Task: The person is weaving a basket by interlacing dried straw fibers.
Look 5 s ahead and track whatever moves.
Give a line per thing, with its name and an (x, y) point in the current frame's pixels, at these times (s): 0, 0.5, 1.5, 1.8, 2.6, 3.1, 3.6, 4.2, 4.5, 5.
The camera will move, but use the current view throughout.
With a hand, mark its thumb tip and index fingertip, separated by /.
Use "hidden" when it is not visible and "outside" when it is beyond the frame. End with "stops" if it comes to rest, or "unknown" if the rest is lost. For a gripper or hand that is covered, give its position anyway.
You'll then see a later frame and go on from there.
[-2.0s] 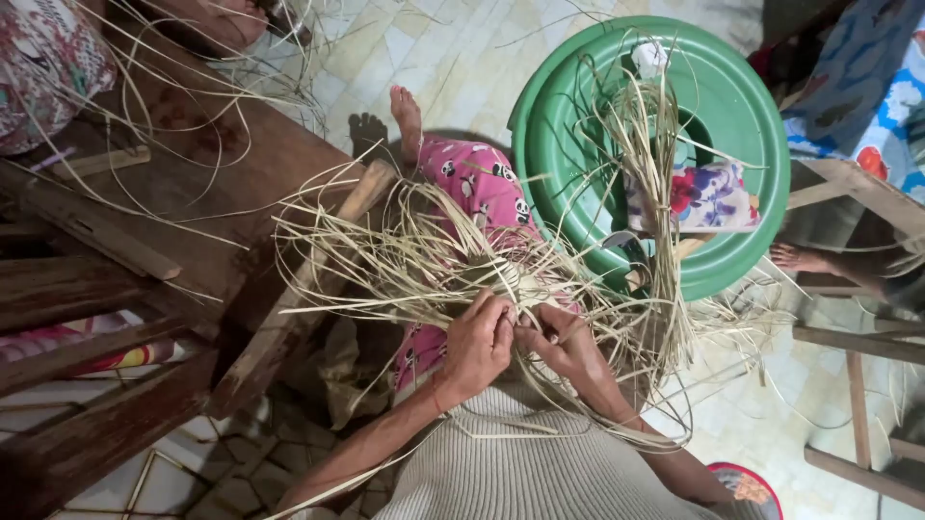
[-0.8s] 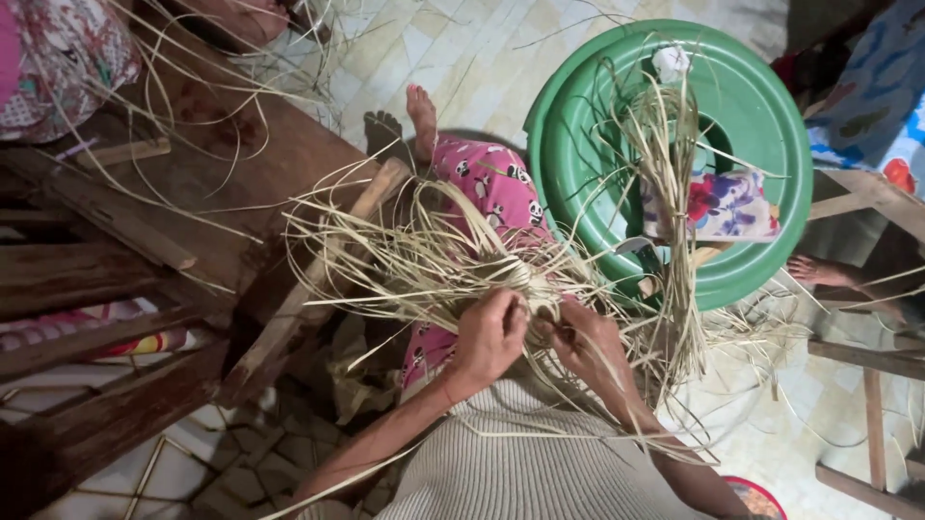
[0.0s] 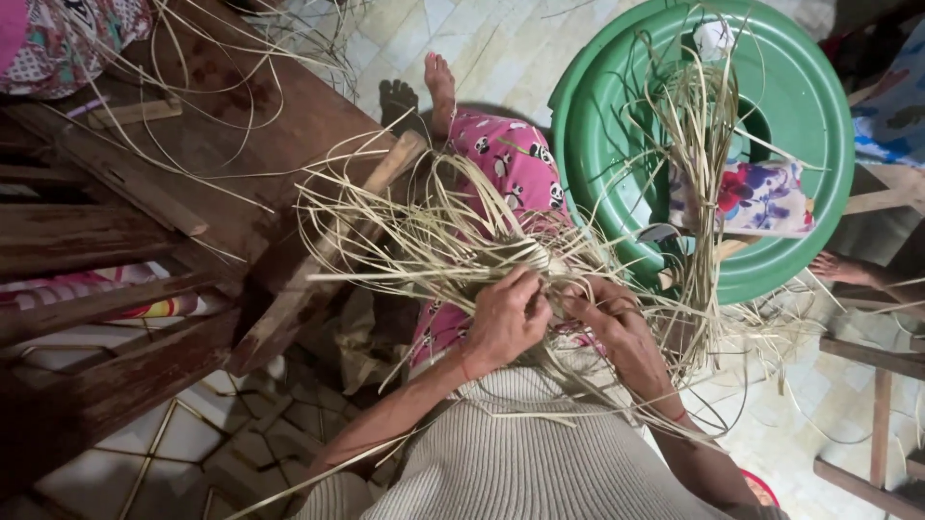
left hand: (540, 296)/(538, 300) (542, 290)/(542, 290) (541, 290)/(541, 288) (526, 292)/(529, 292) (524, 287)/(524, 292) (527, 290)/(525, 294) (525, 300)/(529, 303) (530, 291)/(523, 299) (519, 291)/(513, 301) (523, 300)/(515, 309)
right hand: (563, 305)/(560, 308) (555, 319)/(560, 281) (557, 334)/(559, 326) (705, 308)/(687, 319) (593, 343)/(587, 341) (544, 323)/(542, 324) (725, 308)/(721, 293) (537, 311)/(548, 282) (519, 281)/(529, 280) (504, 224)/(506, 215)

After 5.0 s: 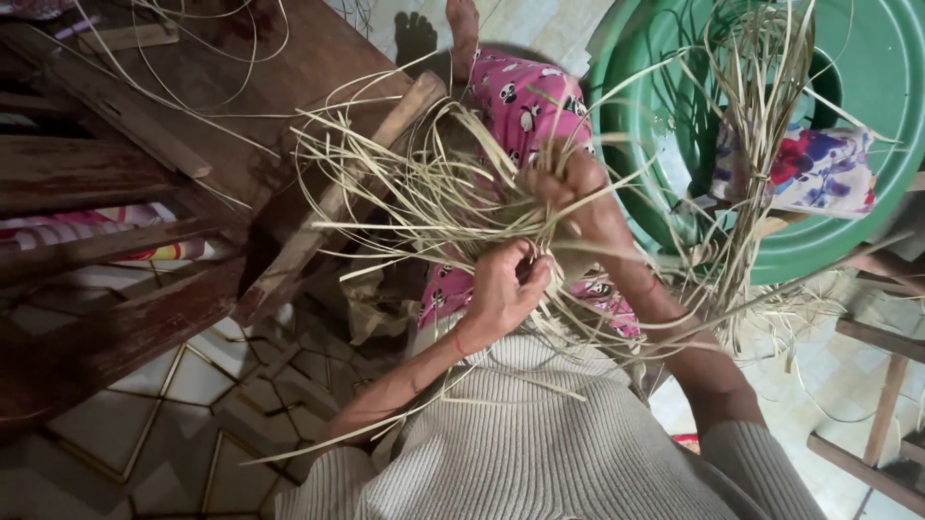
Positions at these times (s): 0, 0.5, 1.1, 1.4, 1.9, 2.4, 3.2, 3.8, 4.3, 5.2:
partly woven straw basket: (541, 237) (546, 239) (527, 232) (523, 224) (520, 224) (519, 224) (521, 235) (517, 241) (518, 236) (521, 234)
left hand: (548, 262)/(539, 271) (543, 268)/(535, 280) (528, 252)/(518, 240) (522, 253)/(516, 232) (515, 248)/(512, 241) (516, 247)/(512, 252) (492, 253)/(480, 256) (494, 269)/(488, 264) (498, 270)/(502, 268) (502, 269)/(504, 273)
right hand: (534, 177)/(537, 167) (621, 27)/(627, 11) (532, 244)/(526, 237) (521, 246)/(518, 234) (521, 254)/(517, 246) (534, 268)/(538, 252) (559, 260)/(571, 206) (530, 273)/(541, 236) (506, 284)/(505, 233) (517, 282)/(515, 269)

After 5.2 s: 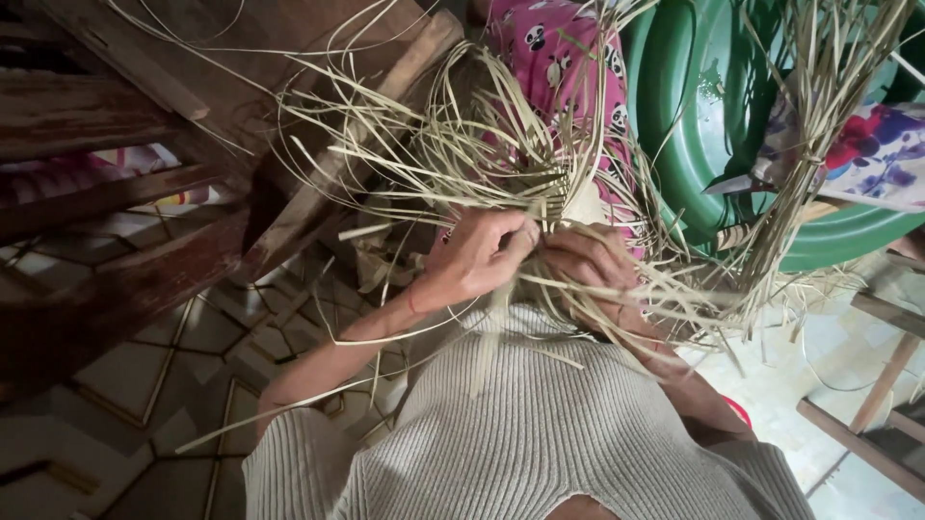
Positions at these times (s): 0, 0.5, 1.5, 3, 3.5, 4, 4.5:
left hand: (528, 244)/(530, 249) (538, 255)/(547, 222) (545, 239)/(556, 242) (556, 243)/(558, 226) (551, 233)/(555, 240) (566, 234)/(559, 235) (557, 218)/(547, 239)
right hand: (543, 258)/(542, 245) (551, 236)/(546, 229) (557, 252)/(559, 244) (573, 219)/(567, 220) (569, 255)/(575, 259) (612, 315)/(590, 299) (720, 222)/(657, 211)

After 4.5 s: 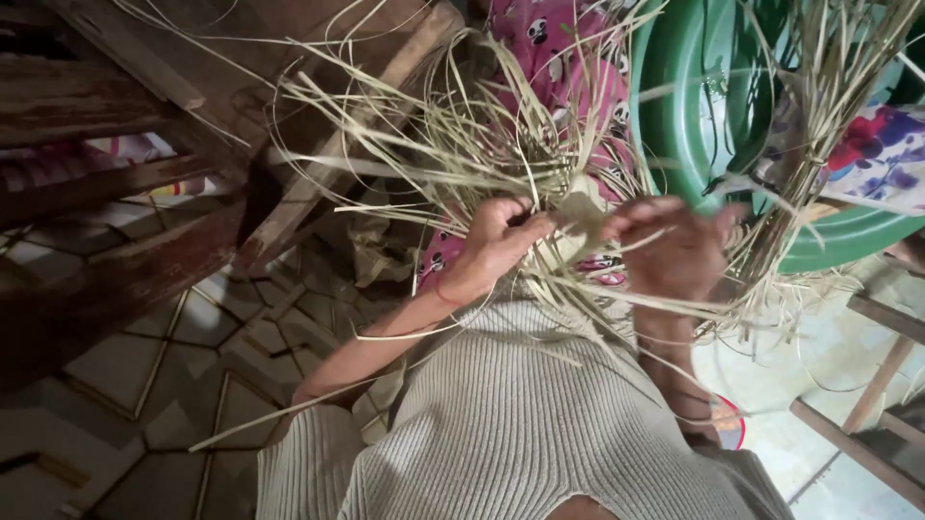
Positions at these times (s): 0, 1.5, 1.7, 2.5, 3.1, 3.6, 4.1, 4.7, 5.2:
partly woven straw basket: (558, 209) (552, 210) (552, 212) (543, 214) (539, 215) (538, 213) (541, 223) (532, 214) (539, 217)
left hand: (554, 214)/(544, 236) (538, 246)/(533, 224) (531, 277)/(532, 215) (335, 261)/(321, 189) (515, 227)/(515, 236) (509, 247)/(510, 237) (510, 239)/(515, 239) (516, 252)/(522, 250) (523, 242)/(533, 238)
right hand: (717, 219)/(654, 208) (539, 342)/(523, 263) (524, 319)/(527, 293) (527, 282)/(546, 281) (577, 283)/(566, 235) (728, 318)/(737, 311) unknown

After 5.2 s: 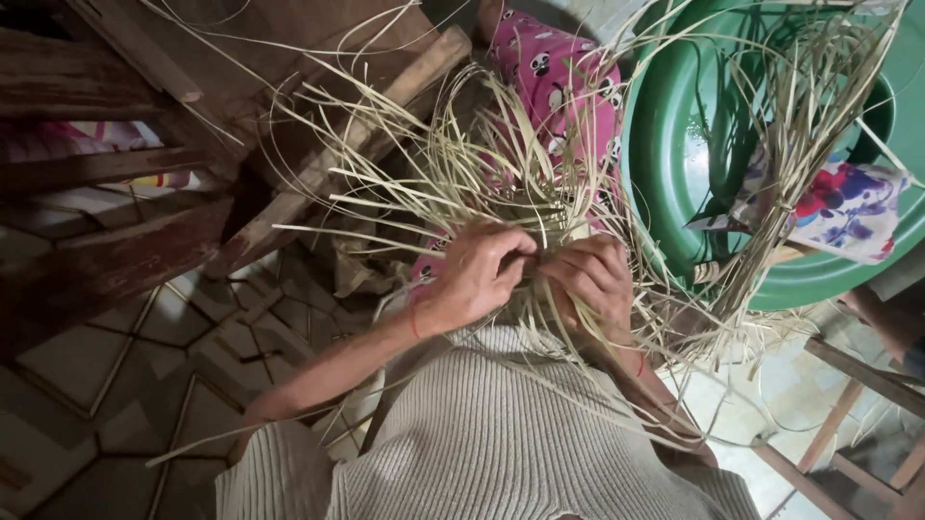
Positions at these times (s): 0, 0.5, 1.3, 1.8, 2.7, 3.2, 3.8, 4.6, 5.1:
left hand: (521, 261)/(532, 259) (520, 262)/(533, 262) (536, 272)/(536, 257) (542, 253)/(535, 251) (545, 256)/(550, 248) (535, 259)/(536, 263) (545, 257)/(551, 260) (550, 249)/(539, 263) (540, 252)/(541, 244)
right hand: (542, 271)/(537, 266) (545, 286)/(541, 273) (549, 254)/(546, 249) (553, 276)/(550, 261) (559, 260)/(561, 254) (560, 245)/(566, 241) (556, 252)/(563, 249) (607, 262)/(598, 260) (546, 255)/(549, 242)

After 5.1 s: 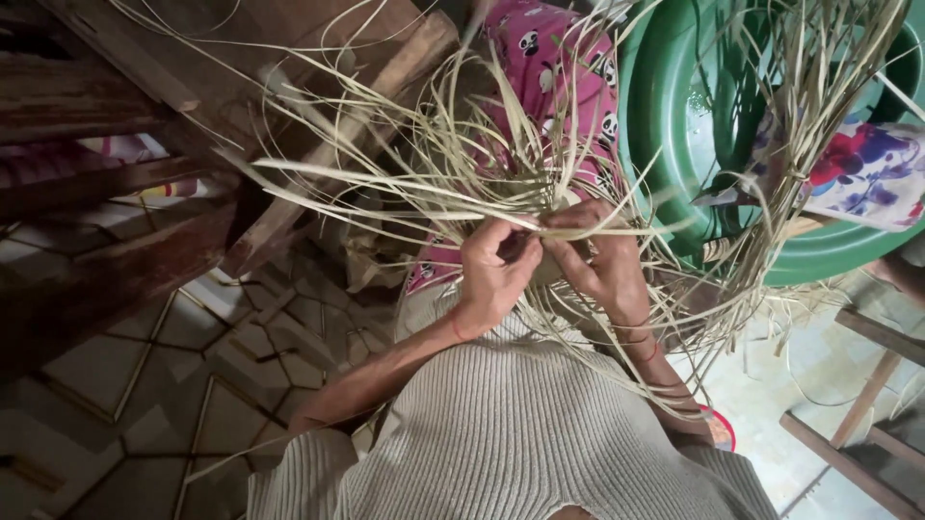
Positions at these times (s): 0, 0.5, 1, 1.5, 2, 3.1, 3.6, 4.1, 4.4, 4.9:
partly woven straw basket: (541, 220) (549, 225) (544, 228) (546, 229) (578, 208) (556, 222) (551, 226) (551, 219) (553, 217) (554, 212)
left hand: (540, 238)/(539, 230) (547, 231)/(519, 247) (526, 244)/(511, 252) (525, 255)/(517, 259) (548, 246)/(551, 236) (544, 245)/(544, 242) (540, 253)/(546, 246) (542, 238)/(542, 238) (547, 233)/(554, 249) (555, 238)/(553, 228)
right hand: (545, 241)/(547, 227) (653, 399)/(629, 383) (536, 374)/(521, 344) (555, 261)/(557, 238) (556, 241)/(557, 224) (567, 276)/(554, 259) (567, 260)/(555, 248) (562, 236)/(560, 223) (555, 248)/(560, 248) (573, 226)/(566, 218)

